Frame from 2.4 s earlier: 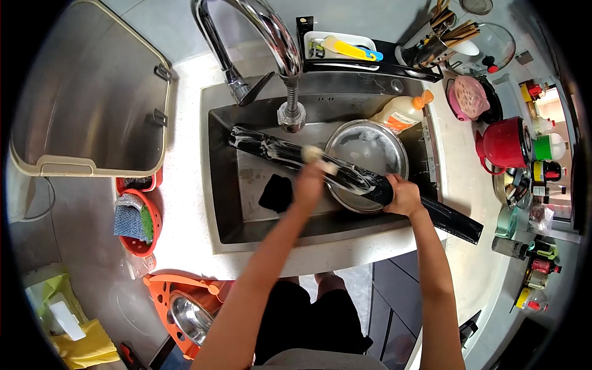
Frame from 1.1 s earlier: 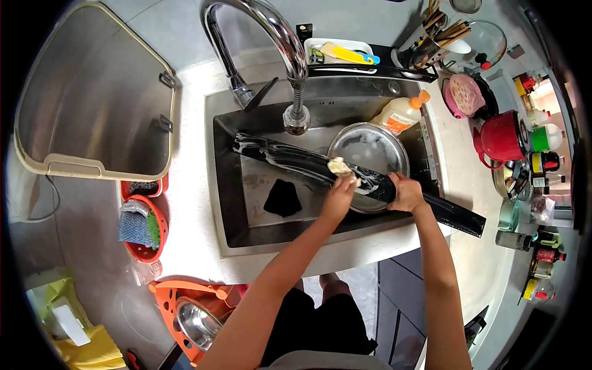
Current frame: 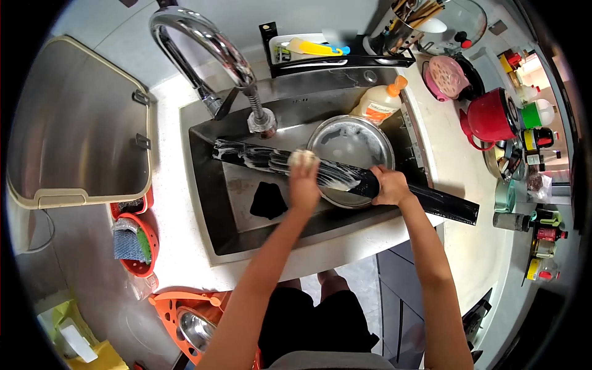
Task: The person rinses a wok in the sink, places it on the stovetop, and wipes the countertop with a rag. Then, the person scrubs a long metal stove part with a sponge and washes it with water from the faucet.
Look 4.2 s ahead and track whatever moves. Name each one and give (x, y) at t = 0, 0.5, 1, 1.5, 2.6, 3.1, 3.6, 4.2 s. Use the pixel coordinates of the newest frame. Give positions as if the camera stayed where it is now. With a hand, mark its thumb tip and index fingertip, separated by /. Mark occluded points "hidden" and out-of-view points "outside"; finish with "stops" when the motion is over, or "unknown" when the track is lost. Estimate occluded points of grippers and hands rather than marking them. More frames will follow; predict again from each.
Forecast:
long black metal stove part: (350, 179) (360, 181) (378, 177) (356, 174) (343, 191) (351, 176) stops
small beige sponge: (303, 160) (304, 159) (409, 188) (332, 161) (232, 164) (243, 142) (274, 147) (258, 141)
left hand: (309, 176)/(315, 156) (310, 176)/(310, 158) (404, 194)/(408, 187) (332, 176)/(329, 160) (237, 170)/(238, 164) (244, 151)/(246, 145) (278, 152)/(281, 149) (267, 148)/(266, 142)
right hand: (375, 200)/(372, 173) (397, 206)/(401, 176) (420, 203)/(423, 176) (352, 188)/(350, 158) (358, 205)/(353, 177) (361, 195)/(362, 166) (362, 193)/(361, 164) (359, 192)/(358, 162)

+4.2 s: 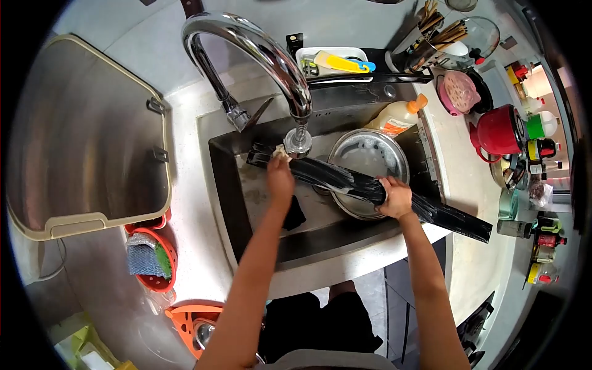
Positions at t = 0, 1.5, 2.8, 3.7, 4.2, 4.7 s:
small beige sponge: (280, 154) (254, 197) stops
black rag: (294, 215) (294, 215) (291, 219) (300, 202) stops
left hand: (290, 162)/(289, 156) (259, 132)/(260, 112) (298, 203)/(297, 193) (288, 173)/(283, 164) (337, 192)/(336, 170) (306, 189)/(302, 169)
right hand: (379, 206)/(379, 178) (376, 205)/(376, 177) (390, 205)/(389, 177) (384, 206)/(383, 179) (379, 207)/(378, 180) (360, 203)/(357, 176)

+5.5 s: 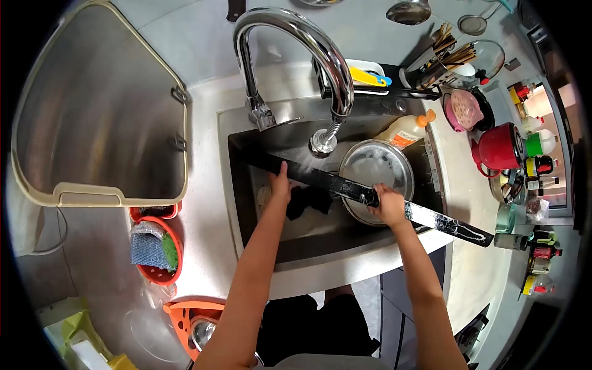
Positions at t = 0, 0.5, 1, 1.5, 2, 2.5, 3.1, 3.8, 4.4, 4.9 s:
long black metal stove part: (368, 196) (374, 195) (376, 193) (386, 202) (407, 207) (406, 203) (402, 201) (401, 196) (399, 198) (392, 198)
left hand: (286, 160)/(277, 162) (292, 178)/(293, 174) (295, 184)/(295, 184) (299, 181)/(301, 183) (291, 168)/(295, 172) (285, 159)/(283, 166) (287, 163)/(286, 162) (290, 161)/(289, 160) (288, 164)/(286, 164) (281, 173)/(278, 162)
right hand: (371, 207)/(375, 189) (401, 217)/(398, 213) (402, 213)/(399, 207) (402, 221)/(402, 220) (419, 227)/(418, 223) (421, 224)/(420, 218) (421, 224)/(421, 217) (393, 208)/(397, 206) (386, 210)/(390, 209) (384, 211)/(387, 209)

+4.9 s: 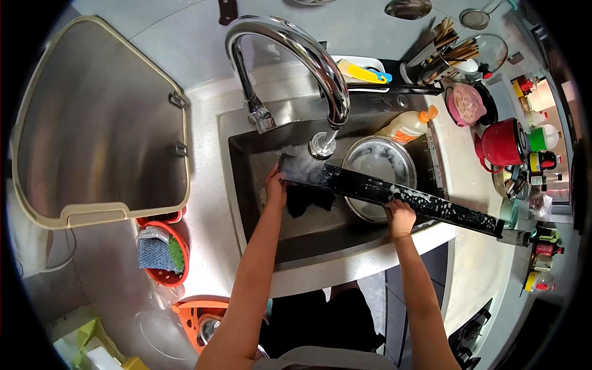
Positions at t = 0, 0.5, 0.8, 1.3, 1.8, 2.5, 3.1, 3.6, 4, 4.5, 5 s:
long black metal stove part: (394, 196) (391, 193) (390, 203) (384, 205) (387, 191) (390, 193) (389, 192) (389, 194) (387, 192) (397, 197) (406, 209)
chrome faucet spray head: (322, 145) (322, 145) (322, 145) (322, 145) (356, 161) (346, 161) (341, 157) (320, 158) (358, 156) (339, 153) (330, 152)
left hand: (282, 172)/(280, 161) (273, 176)/(270, 162) (267, 171)/(267, 167) (289, 167)/(280, 150) (363, 173)/(350, 155) (358, 166)/(340, 156) (356, 167)/(338, 154) (335, 169)/(317, 149) (368, 165)/(358, 149) (350, 165)/(338, 149) (342, 162)/(332, 146)
right hand: (387, 209)/(389, 207) (385, 205)/(391, 203) (370, 211)/(384, 207) (349, 202)/(360, 196) (355, 187)/(355, 180) (367, 193)/(366, 185) (355, 192)/(351, 181) (364, 187)/(358, 187) (381, 196)/(377, 194) (376, 201)/(384, 197) (384, 213)/(397, 208)

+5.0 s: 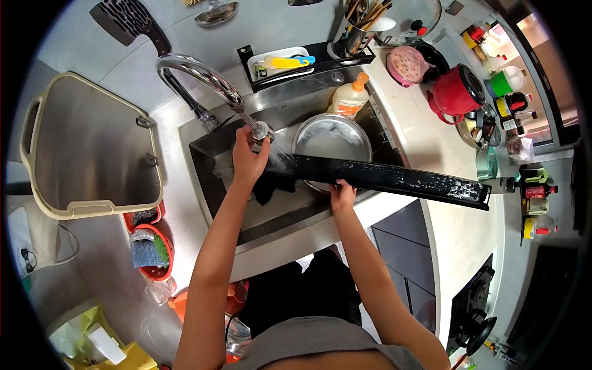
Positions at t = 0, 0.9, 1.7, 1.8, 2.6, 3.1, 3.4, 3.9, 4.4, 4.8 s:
long black metal stove part: (359, 174) (349, 171) (335, 171) (334, 171) (334, 170) (362, 176) (378, 181) (361, 178) (353, 170) (342, 170)
left hand: (267, 139)/(256, 128) (265, 150)/(253, 136) (289, 161)/(283, 154) (289, 160)/(284, 152) (283, 164)/(276, 152) (249, 159)/(251, 153) (260, 154)/(262, 148) (285, 179)/(289, 161) (285, 172)/(279, 158) (284, 181)/(286, 164)
right hand: (336, 181)/(350, 175) (333, 177)/(337, 173) (325, 176)/(325, 172) (324, 176)/(325, 173) (324, 177)/(325, 172) (346, 178)/(349, 173) (360, 179)/(360, 174) (349, 178)/(350, 174) (345, 166)/(346, 163) (337, 169)/(338, 166)

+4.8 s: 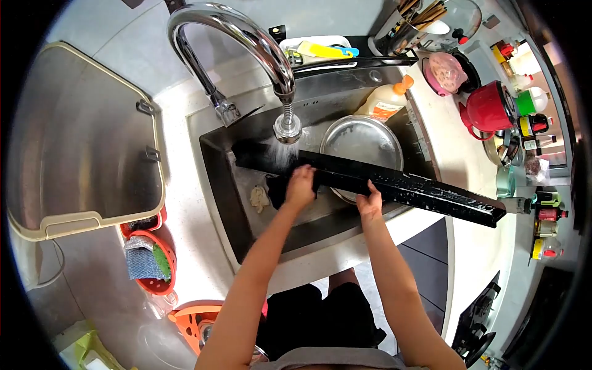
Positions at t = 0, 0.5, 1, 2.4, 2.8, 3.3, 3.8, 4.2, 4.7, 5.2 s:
long black metal stove part: (374, 180) (374, 184) (387, 181) (384, 181) (383, 180) (380, 181) (380, 180) (380, 180) (385, 180) (387, 180)
left hand: (309, 188)/(313, 169) (324, 197)/(319, 180) (294, 177)/(291, 163) (302, 185)/(302, 165) (312, 187)/(314, 169) (309, 183)/(314, 168) (313, 189)/(318, 172) (322, 186)/(326, 172) (310, 180)/(307, 163) (322, 182)/(322, 166)
right hand: (369, 179)/(369, 175) (369, 181)/(369, 176) (387, 179)/(385, 173) (391, 179)/(390, 174) (390, 179)/(390, 175) (390, 180)/(389, 176) (389, 180)/(388, 174) (392, 181)/(389, 174) (395, 180)/(393, 174) (398, 180)/(396, 173)

